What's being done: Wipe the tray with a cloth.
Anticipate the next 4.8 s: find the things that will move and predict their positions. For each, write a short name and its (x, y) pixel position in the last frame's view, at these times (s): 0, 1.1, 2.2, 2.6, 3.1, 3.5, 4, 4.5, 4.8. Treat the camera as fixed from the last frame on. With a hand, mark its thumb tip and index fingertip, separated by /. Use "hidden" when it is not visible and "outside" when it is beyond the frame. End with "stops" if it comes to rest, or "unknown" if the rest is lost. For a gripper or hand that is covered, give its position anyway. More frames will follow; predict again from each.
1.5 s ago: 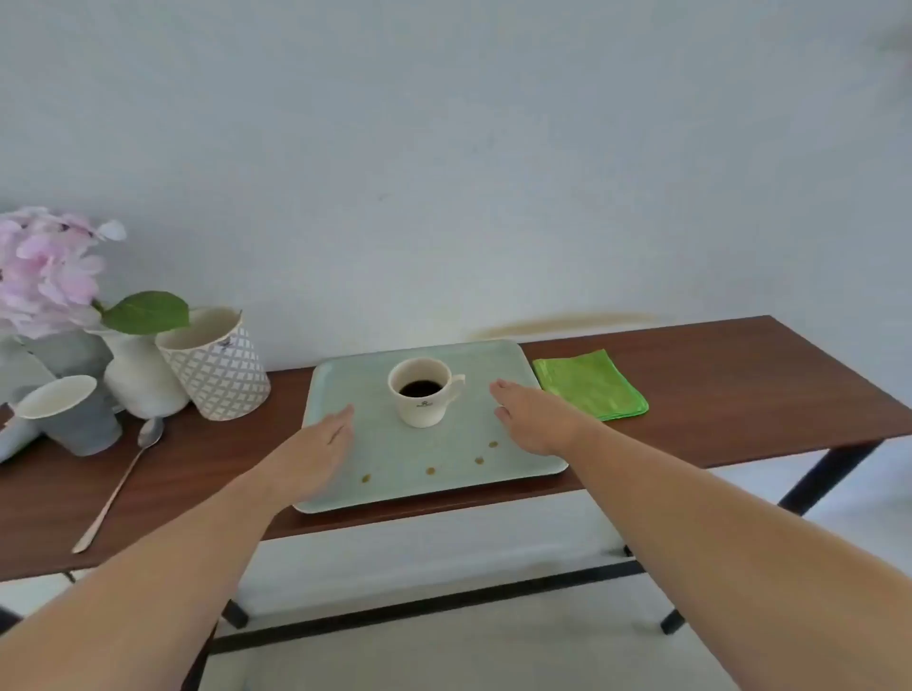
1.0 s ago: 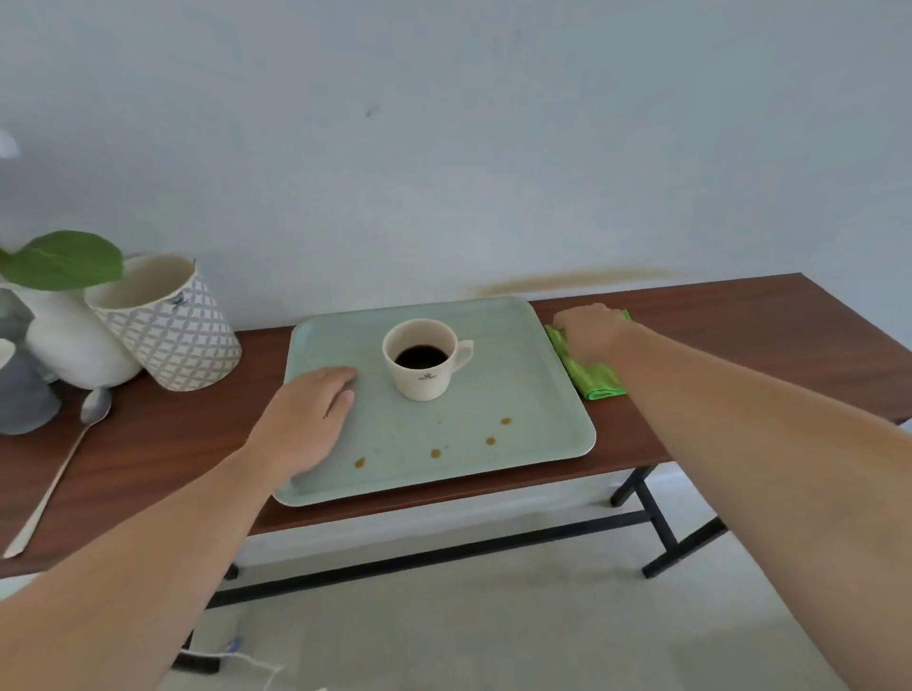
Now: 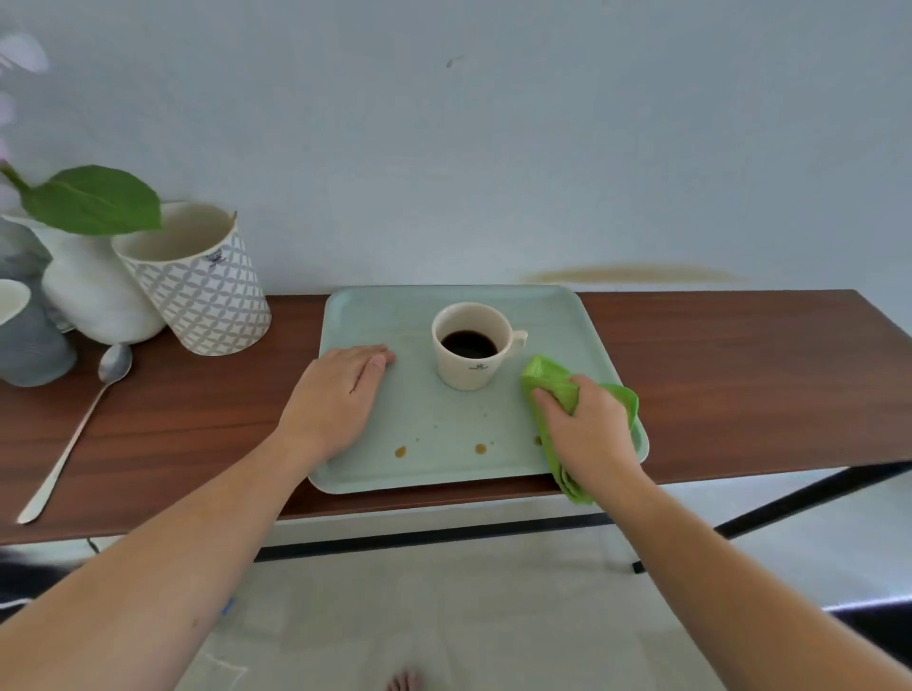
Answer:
green cleaning cloth: (573, 413) (570, 406) (573, 405) (572, 324) (485, 417) (567, 315) (500, 421) (578, 340) (502, 423)
left hand: (377, 355)/(393, 354) (378, 373)/(389, 355) (412, 378)/(396, 336) (420, 380)/(402, 331) stops
right hand: (542, 385)/(554, 399) (530, 437)/(510, 399) (521, 438)/(520, 388) (538, 343)/(534, 306) (472, 457)/(444, 409) (530, 343)/(526, 310) (468, 464)/(446, 413) (533, 365)/(533, 326) (465, 459)/(452, 409)

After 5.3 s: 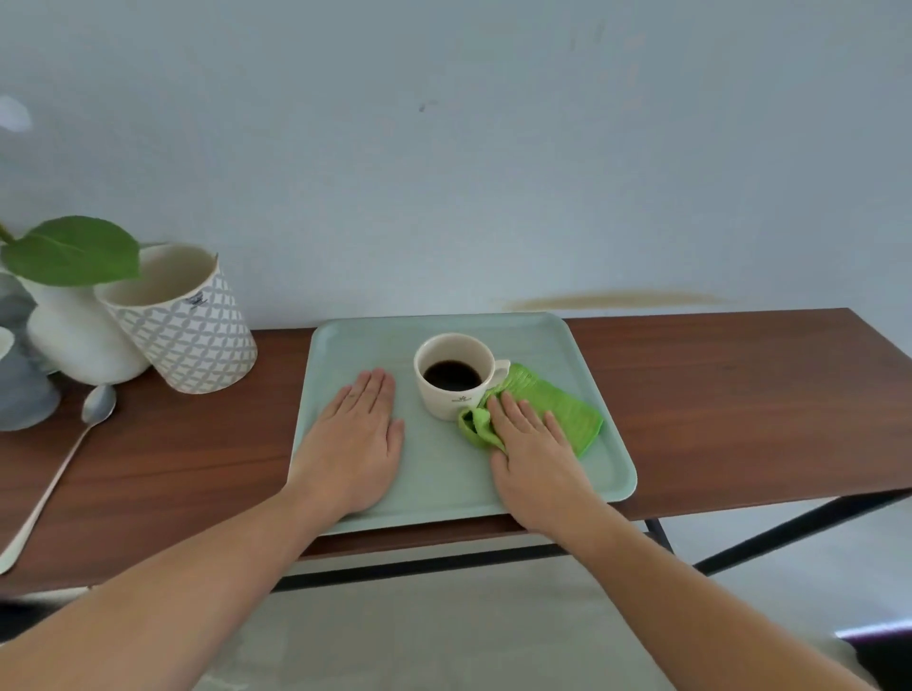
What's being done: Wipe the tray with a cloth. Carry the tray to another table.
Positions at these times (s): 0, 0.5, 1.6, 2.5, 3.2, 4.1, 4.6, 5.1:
green cleaning cloth: (533, 413) (501, 333) (618, 387) (642, 391) hidden hidden hidden hidden
pale green tray: (453, 415) (453, 415) (453, 415) (440, 424) (580, 427) outside outside outside
white coffee cup: (453, 376) (427, 355) (426, 355) (415, 358) (572, 322) outside outside outside
left hand: (398, 415)/(387, 369) (400, 418)/(386, 369) (394, 414)/(386, 367) (290, 422)/(275, 446) (455, 399)/(396, 395) outside outside outside
right hand: (496, 444)/(493, 393) (477, 368)/(461, 331) (643, 391)/(624, 380) (559, 438)/(604, 457) (763, 472)/(807, 506) outside outside outside

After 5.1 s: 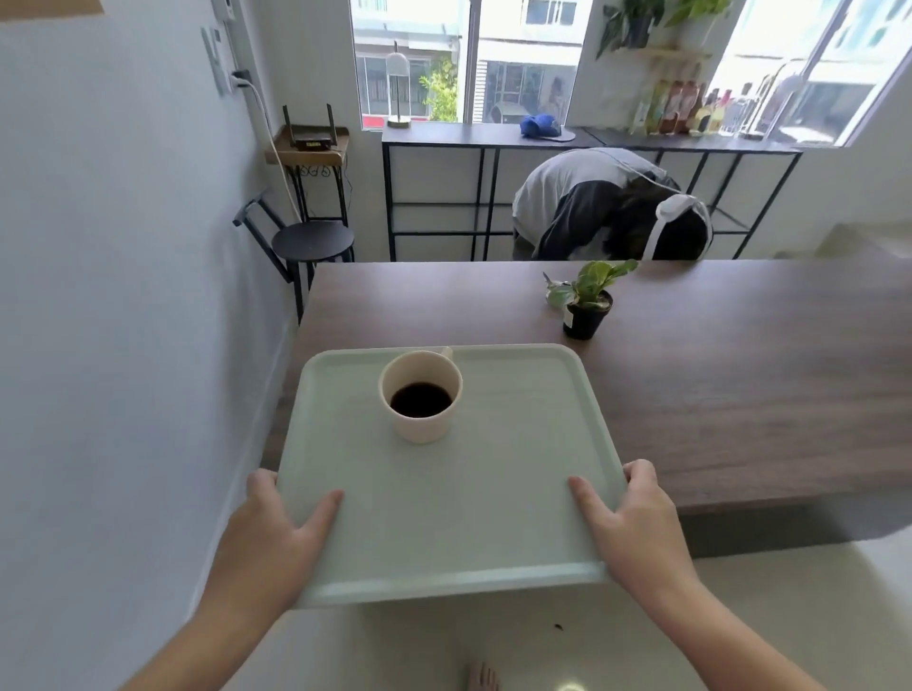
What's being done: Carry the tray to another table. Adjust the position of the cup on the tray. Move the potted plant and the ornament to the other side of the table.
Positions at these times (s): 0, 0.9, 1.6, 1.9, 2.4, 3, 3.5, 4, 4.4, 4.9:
pale green tray: (449, 466) (455, 389) stops
white coffee cup: (422, 396) (434, 346) (436, 335) (437, 337) (451, 352) (464, 359) (464, 360) (463, 370) stops
left hand: (337, 490)/(291, 493) (382, 404)/(347, 415) (405, 327)/(383, 320) (468, 346)/(409, 312) (476, 368)/(430, 333) (472, 386)/(455, 334) (471, 390)/(448, 339) (433, 423)/(406, 371) (432, 416)/(405, 375) (488, 270)/(475, 254)
right hand: (573, 479)/(607, 487) (539, 400)/(567, 403) (511, 336)/(513, 335) (455, 285)/(427, 313) (474, 298)/(443, 339) (512, 336)/(473, 348) (507, 333)/(481, 352) (505, 397)/(521, 370) (505, 395)/(521, 367) (563, 310)/(622, 299)

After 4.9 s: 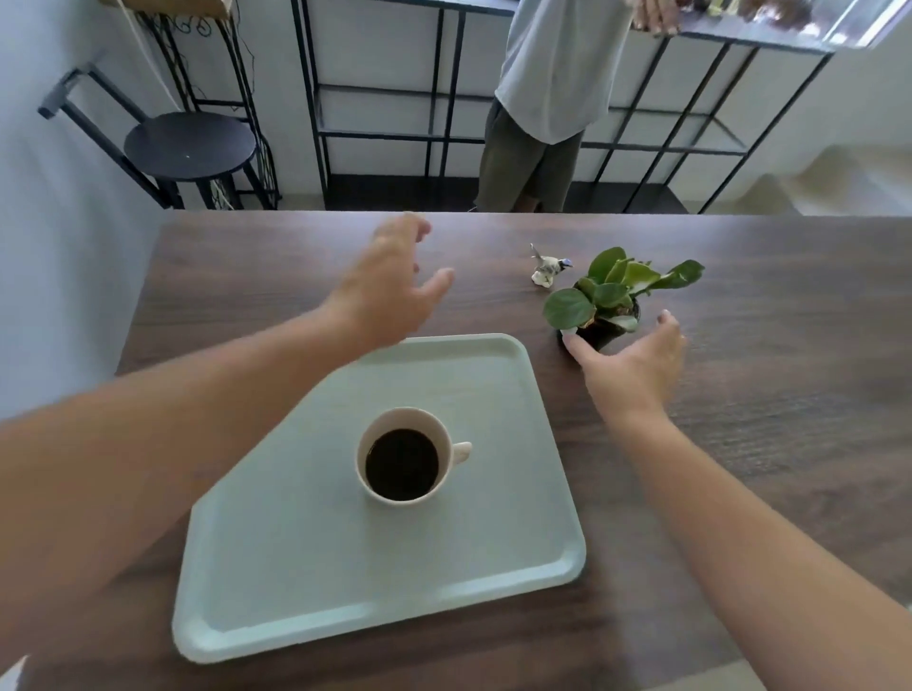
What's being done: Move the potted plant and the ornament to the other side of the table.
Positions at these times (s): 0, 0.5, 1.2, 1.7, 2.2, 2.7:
small plant in black pot: (603, 305) (600, 305) (600, 324) (601, 324) (546, 257) (314, 221)
small bird figurine: (547, 268) (545, 270) (543, 289) (493, 288) (269, 260) (177, 253)
left hand: (449, 270)/(426, 231) (538, 271)/(545, 234) (527, 282)/(531, 272) (472, 272)/(484, 274) (252, 261)/(258, 263) (168, 269)/(171, 268)
right hand: (567, 332)/(657, 314) (563, 310)/(619, 295) (567, 335)/(612, 318) (567, 335)/(611, 318) (517, 283)/(547, 269) (276, 240)/(325, 209)

